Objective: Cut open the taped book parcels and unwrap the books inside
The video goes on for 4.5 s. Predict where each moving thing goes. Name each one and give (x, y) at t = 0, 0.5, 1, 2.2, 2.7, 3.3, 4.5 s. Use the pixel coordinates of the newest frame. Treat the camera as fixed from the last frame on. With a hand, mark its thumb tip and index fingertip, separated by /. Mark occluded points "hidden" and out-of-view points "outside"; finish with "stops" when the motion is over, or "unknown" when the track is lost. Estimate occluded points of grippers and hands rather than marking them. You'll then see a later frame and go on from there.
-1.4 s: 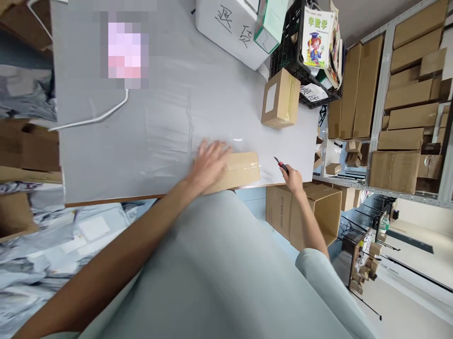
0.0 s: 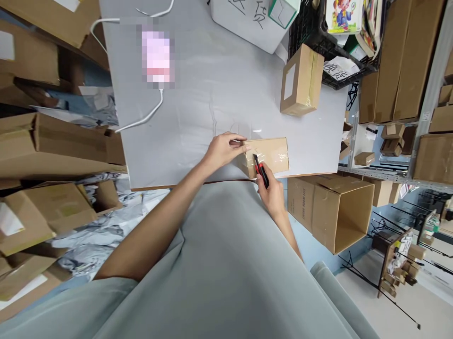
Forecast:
red and black utility knife: (261, 170) (254, 170) (251, 169) (252, 180) (290, 182) (290, 166) (302, 183)
left hand: (253, 148)/(248, 142) (251, 148)/(249, 141) (249, 147)/(248, 141) (248, 151)/(250, 147) (271, 158)/(277, 151) (284, 164)/(288, 160) (287, 172)/(287, 161)
right hand: (259, 175)/(260, 162) (254, 175)/(254, 161) (252, 174)/(253, 161) (258, 194)/(256, 180) (290, 188)/(292, 177) (292, 168)/(292, 158) (303, 186)/(303, 177)

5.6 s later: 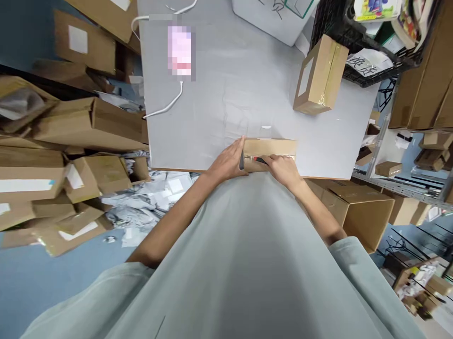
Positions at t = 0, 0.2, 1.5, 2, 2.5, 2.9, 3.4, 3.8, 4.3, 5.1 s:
small taped cardboard box: (269, 154) (269, 155) (271, 152) (287, 151) (284, 144) (284, 144) (284, 143) (285, 144) (288, 145) (290, 155)
red and black utility knife: (260, 160) (258, 160) (327, 164) (320, 174) (297, 167) (276, 155) (274, 157) (273, 159) (283, 174) (318, 157)
left hand: (250, 173)/(245, 135) (252, 172)/(244, 134) (280, 172)/(286, 139) (294, 170)/(308, 136) (274, 160)/(264, 129) (270, 134)/(266, 133) (269, 134)/(267, 133) (267, 134)/(268, 134) (268, 138)/(268, 137) (277, 152)/(273, 139)
right hand: (267, 163)/(264, 159) (267, 161)/(262, 159) (327, 167)/(324, 163) (317, 176)/(312, 173) (295, 171)/(291, 163) (276, 161)/(276, 149) (273, 163)/(275, 151) (276, 170)/(275, 160) (285, 184)/(283, 173) (302, 156)/(306, 161)

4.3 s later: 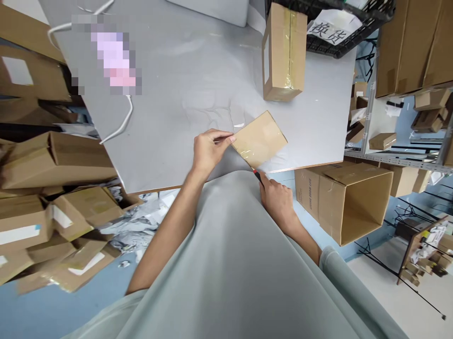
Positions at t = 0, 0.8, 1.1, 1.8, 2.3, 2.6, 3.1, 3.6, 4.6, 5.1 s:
small taped cardboard box: (258, 141) (279, 146) (279, 145) (271, 153) (290, 149) (292, 148) (294, 149) (296, 147) (214, 151) (211, 140)
red and black utility knife: (258, 175) (295, 148) (293, 147) (293, 148) (293, 159) (289, 157) (287, 154) (293, 175) (280, 163) (280, 163)
left hand: (234, 138)/(234, 137) (248, 152)/(242, 138) (246, 151)/(241, 138) (252, 165)/(243, 135) (285, 169)/(287, 145) (284, 170)/(286, 144) (284, 170)/(286, 146) (280, 169)/(284, 143) (195, 169)/(180, 148) (194, 158)/(199, 156)
right hand: (263, 185)/(261, 173) (280, 150)/(287, 154) (280, 150)/(286, 152) (281, 149)/(286, 151) (292, 163)/(291, 153) (288, 161)/(290, 151) (287, 165)/(290, 156) (293, 180)/(294, 174) (262, 149)/(254, 153) (264, 143)/(256, 144)

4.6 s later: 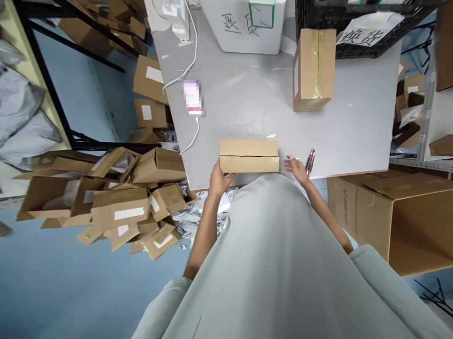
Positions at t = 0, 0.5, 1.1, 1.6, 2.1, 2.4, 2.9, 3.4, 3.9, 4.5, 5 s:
small taped cardboard box: (249, 156) (226, 148) (228, 164) (243, 161) (266, 155) (266, 154) (240, 169) stops
left hand: (235, 172)/(226, 155) (235, 162)/(239, 161) (242, 176)/(241, 164) (244, 170)/(240, 162) (224, 164)/(224, 140) (228, 165)/(235, 147) (251, 152)/(257, 143) (252, 154)/(256, 141) (254, 160)/(256, 147) (254, 160)/(258, 151) (254, 156)/(255, 152)
right hand: (291, 154)/(284, 158) (292, 149)/(285, 150) (280, 144)/(277, 135) (276, 136)/(279, 126) (295, 153)/(299, 137) (297, 156)/(294, 144) (275, 147)/(268, 146) (274, 147)/(269, 141) (275, 151)/(271, 147) (274, 154)/(270, 149) (272, 158)/(272, 152)

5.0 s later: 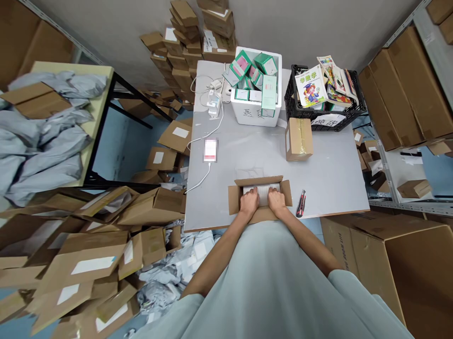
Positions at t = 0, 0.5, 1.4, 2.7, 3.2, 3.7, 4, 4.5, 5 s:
small taped cardboard box: (260, 198) (260, 198) (260, 198) (260, 198) (260, 198) (261, 185) (250, 187) (225, 196) (198, 195)
small yellow book in white foam wrap: (262, 195) (263, 195) (269, 194) (262, 141) (262, 151) stops
left hand: (256, 196)/(256, 193) (256, 195)/(259, 195) (251, 198)/(253, 192) (250, 149)/(247, 150) (232, 166)/(229, 162) (238, 192)/(237, 197) (227, 194)/(227, 200) (207, 206)/(208, 213) (186, 220)/(188, 222)
right hand: (270, 197)/(270, 192) (271, 195)/(268, 193) (283, 193)/(284, 187) (269, 142)/(271, 147) (284, 161)/(289, 158) (288, 189)/(289, 196) (285, 187)/(290, 195) (261, 185)/(271, 193) (215, 171)/(216, 174)

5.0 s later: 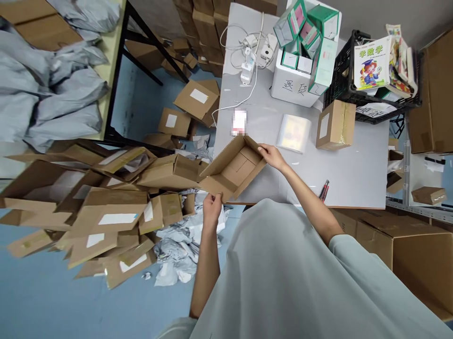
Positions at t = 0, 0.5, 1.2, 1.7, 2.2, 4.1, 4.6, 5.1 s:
small yellow book in white foam wrap: (294, 133) (294, 133) (293, 132) (294, 137) (293, 141) (305, 176) stops
left hand: (220, 191)/(220, 193) (257, 157)/(246, 142) (290, 148)/(284, 142) (290, 161)/(285, 153) (287, 162)/(281, 153) (301, 179)/(298, 177) (279, 175)/(276, 176) (283, 184)/(280, 176)
right hand: (255, 147)/(253, 150) (295, 147)/(294, 148) (296, 145)/(295, 146) (306, 150)/(306, 149) (297, 152)/(297, 153) (319, 177)/(315, 175) (289, 183)/(286, 181) unknown

